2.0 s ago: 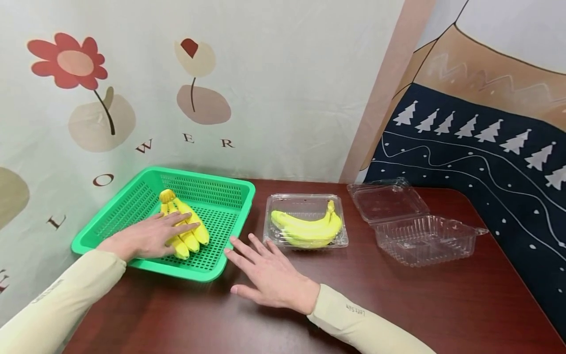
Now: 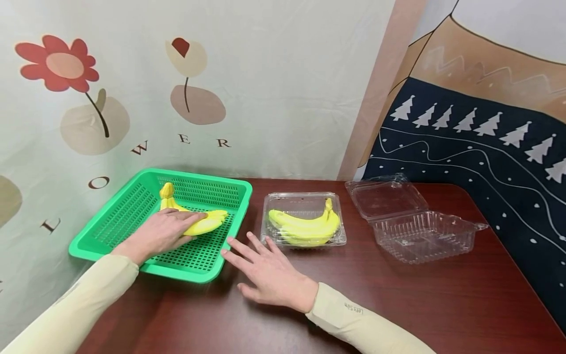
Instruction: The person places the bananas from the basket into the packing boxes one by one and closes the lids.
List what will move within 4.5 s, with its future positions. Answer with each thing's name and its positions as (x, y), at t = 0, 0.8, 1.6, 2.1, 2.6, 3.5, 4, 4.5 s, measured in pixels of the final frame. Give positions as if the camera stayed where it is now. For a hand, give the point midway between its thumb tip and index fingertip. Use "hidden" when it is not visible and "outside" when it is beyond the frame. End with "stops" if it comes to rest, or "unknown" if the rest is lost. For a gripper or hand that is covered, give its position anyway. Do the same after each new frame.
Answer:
yellow banana bunch: (189, 218) (199, 209) (224, 207) (244, 211) (268, 215) (304, 221) (313, 219) (325, 220)
clear plastic clamshell box: (418, 229) (418, 229) (418, 229) (418, 229) (418, 229) (418, 231) (410, 234) (406, 238)
left hand: (192, 228) (204, 220) (231, 219) (251, 221) (274, 227) (307, 232) (316, 232) (328, 233)
right hand: (221, 270) (242, 264) (306, 249) (361, 229) (427, 203) (455, 216) (448, 235) (432, 250)

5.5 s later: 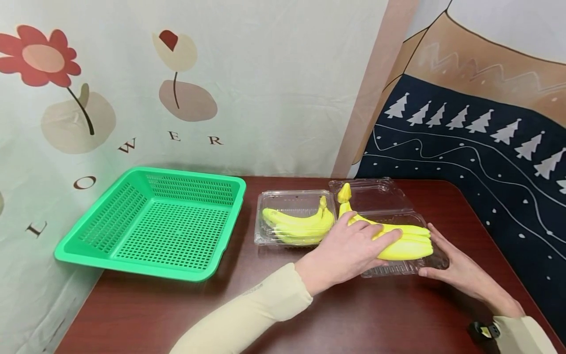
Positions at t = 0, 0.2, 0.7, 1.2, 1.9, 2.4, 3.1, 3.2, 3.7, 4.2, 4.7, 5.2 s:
yellow banana bunch: (386, 239) (394, 242) (399, 242) (393, 243) (391, 246) (390, 248) (391, 252) (391, 252) (391, 254) stops
left hand: (386, 251) (393, 253) (403, 253) (400, 252) (403, 251) (407, 254) (406, 249) (405, 249) (392, 242) (374, 227) (364, 212) (360, 207)
right hand: (414, 247) (415, 247) (415, 246) (415, 246) (415, 247) (415, 247) (415, 248) (415, 248) (416, 249) (419, 251) (423, 237) (414, 216)

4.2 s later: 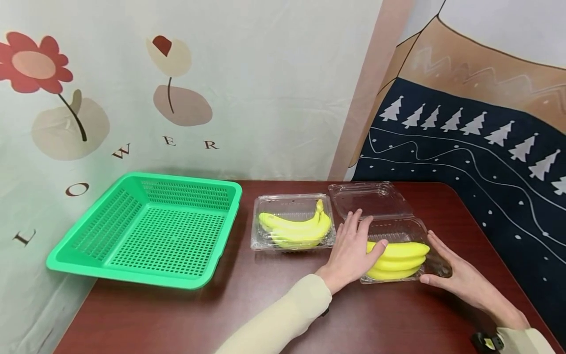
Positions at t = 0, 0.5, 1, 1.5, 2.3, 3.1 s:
left hand: (371, 230) (361, 215) (357, 210) (354, 207) (351, 202) (345, 195)
right hand: (417, 253) (420, 239) (411, 218) (405, 212) (412, 203) (428, 203)

